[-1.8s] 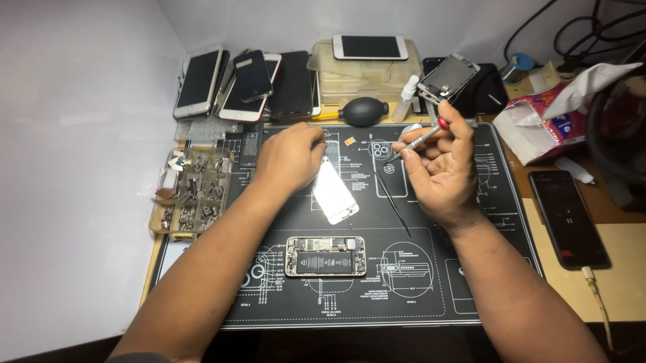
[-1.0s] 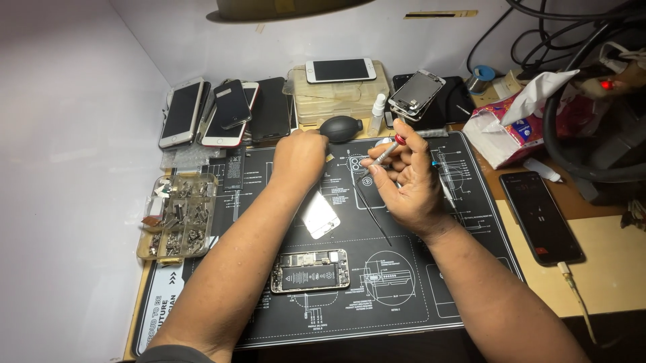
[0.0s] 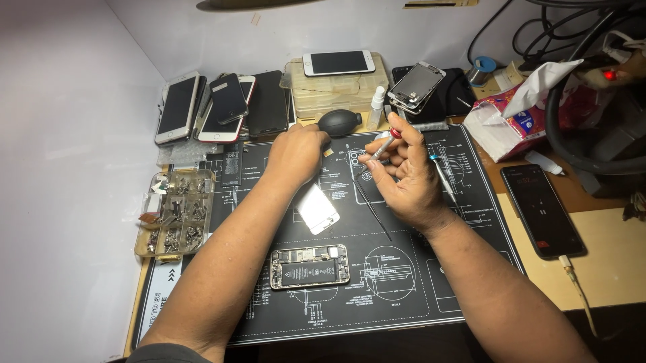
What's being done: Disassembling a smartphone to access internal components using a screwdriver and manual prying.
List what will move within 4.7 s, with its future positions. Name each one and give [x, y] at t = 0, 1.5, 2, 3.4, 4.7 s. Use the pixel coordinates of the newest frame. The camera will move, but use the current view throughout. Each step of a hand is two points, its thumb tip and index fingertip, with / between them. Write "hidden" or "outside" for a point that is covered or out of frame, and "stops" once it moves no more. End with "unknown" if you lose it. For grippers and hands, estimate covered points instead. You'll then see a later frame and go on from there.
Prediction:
white phone screen assembly: [315, 207] [304, 212] [303, 204] stops
red-capped screwdriver: [381, 150] [356, 172] [385, 187] [379, 186] [379, 186]
black tweezers: [372, 209] [372, 209] [372, 209] [354, 220] [353, 223]
left hand: [315, 148]/[326, 143] [289, 235]/[307, 192] [322, 222]/[298, 184] [295, 214]/[285, 190] [299, 216]/[284, 189]
right hand: [372, 165]/[394, 117] [363, 187]/[345, 175] [374, 195]/[382, 194] [337, 219]/[336, 212] [345, 230]/[342, 221]

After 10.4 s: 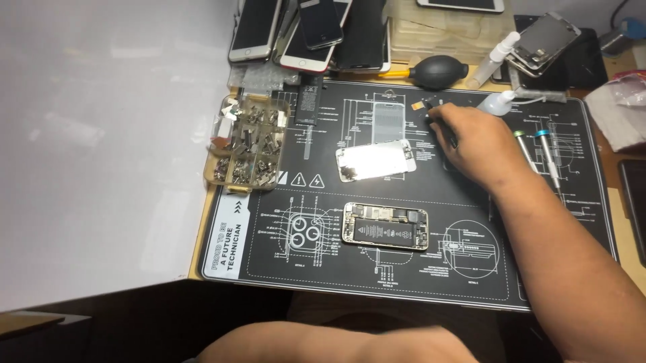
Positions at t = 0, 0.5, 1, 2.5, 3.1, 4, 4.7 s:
black tweezers: [442, 127] [490, 139] [464, 177] [477, 135] [468, 141] stops
right hand: [437, 124]/[432, 116] [469, 128]/[460, 119] [495, 167]/[464, 161] [469, 141]/[460, 135] [465, 143]/[456, 139] [460, 145]/[452, 140] [458, 140]/[448, 140]

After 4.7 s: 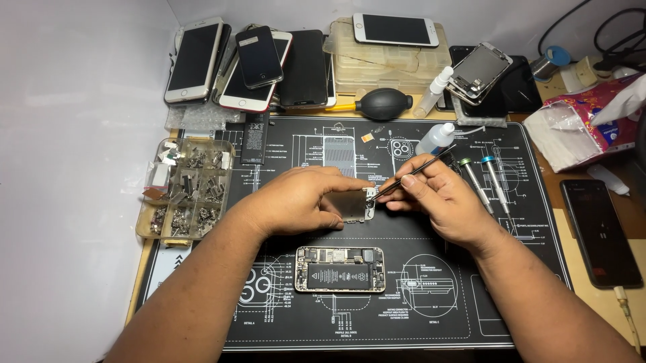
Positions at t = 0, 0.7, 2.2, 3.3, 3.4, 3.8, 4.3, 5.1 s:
white phone screen assembly: [337, 205] [337, 205] [353, 203] [348, 206] [348, 206] [348, 208] stops
black tweezers: [412, 173] [417, 172] [436, 166] [445, 195] [445, 195] [439, 193] [441, 185] [454, 175]
home button with flex cable: [370, 203] [370, 203] [385, 199] [383, 200] [382, 200] [384, 202] [385, 202] [397, 192]
left hand: [342, 229]/[367, 189] [340, 227]/[367, 186] [356, 208]/[375, 190] [353, 214]/[374, 186] stops
right hand: [405, 177]/[397, 175] [409, 176]/[401, 171] [428, 166]/[416, 164] [425, 202]/[426, 196] [424, 201]/[426, 196] [428, 196]/[429, 192] [425, 194]/[426, 186] [439, 179]/[441, 173]

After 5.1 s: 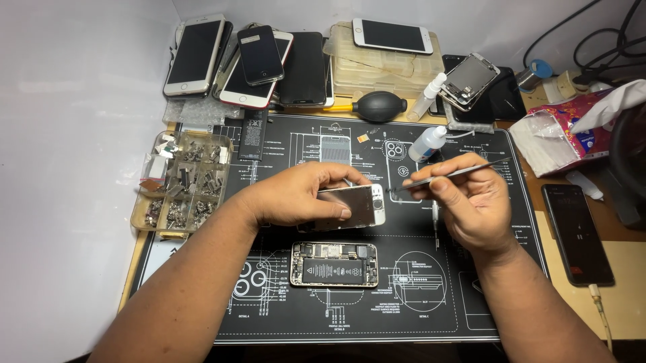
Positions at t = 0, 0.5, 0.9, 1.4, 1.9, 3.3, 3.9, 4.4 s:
white phone screen assembly: [344, 208] [333, 205] [333, 210] [333, 211] [333, 210] [318, 132] [307, 130] [306, 130]
black tweezers: [446, 175] [442, 146] [417, 141] [406, 144] [416, 147] [452, 156] [447, 157] [447, 157]
home button with flex cable: [392, 191] [395, 140] [386, 136] [382, 135] stops
left hand: [350, 216]/[370, 193] [341, 197]/[348, 198] [340, 201]/[345, 202] [341, 202]/[346, 203] [340, 200]/[347, 200] [313, 145]/[318, 129] [310, 129]/[308, 117] [303, 130]/[282, 92]
right hand: [432, 179]/[435, 174] [417, 141]/[423, 138] [403, 135]/[408, 134] [393, 141]/[398, 137] [399, 140]/[404, 147] [426, 144]/[430, 145] stops

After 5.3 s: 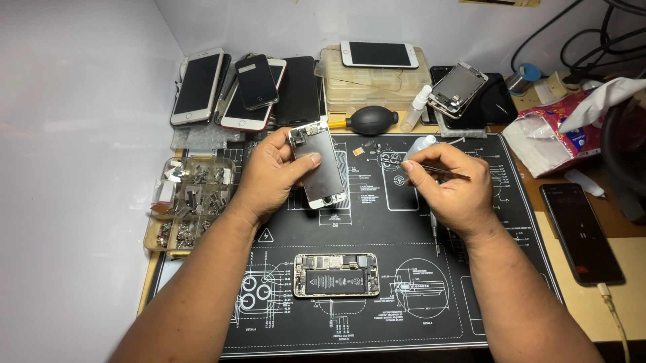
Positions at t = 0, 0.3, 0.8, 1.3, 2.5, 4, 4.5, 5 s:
white phone screen assembly: [317, 164] [320, 170] [326, 181] [327, 200] [318, 211] [318, 223] stops
red-capped screwdriver: hidden hidden hidden hidden [426, 197] [382, 207] [388, 205] [390, 177]
black tweezers: [432, 169] [430, 171] [434, 173] [417, 183] [364, 205] stops
left hand: [324, 155]/[318, 133] [325, 163]/[323, 140] [329, 175]/[330, 162] [340, 187]/[349, 180] [325, 198]/[331, 181] [293, 188]/[297, 188] [274, 149]/[269, 146] [327, 245]/[316, 200]
right hand: [407, 158]/[408, 162] [407, 161]/[408, 163] [408, 164]/[410, 162] [405, 171]/[390, 173] [425, 200]/[437, 207] [370, 219]/[363, 188] [378, 213]/[370, 185] [392, 183]/[381, 171]

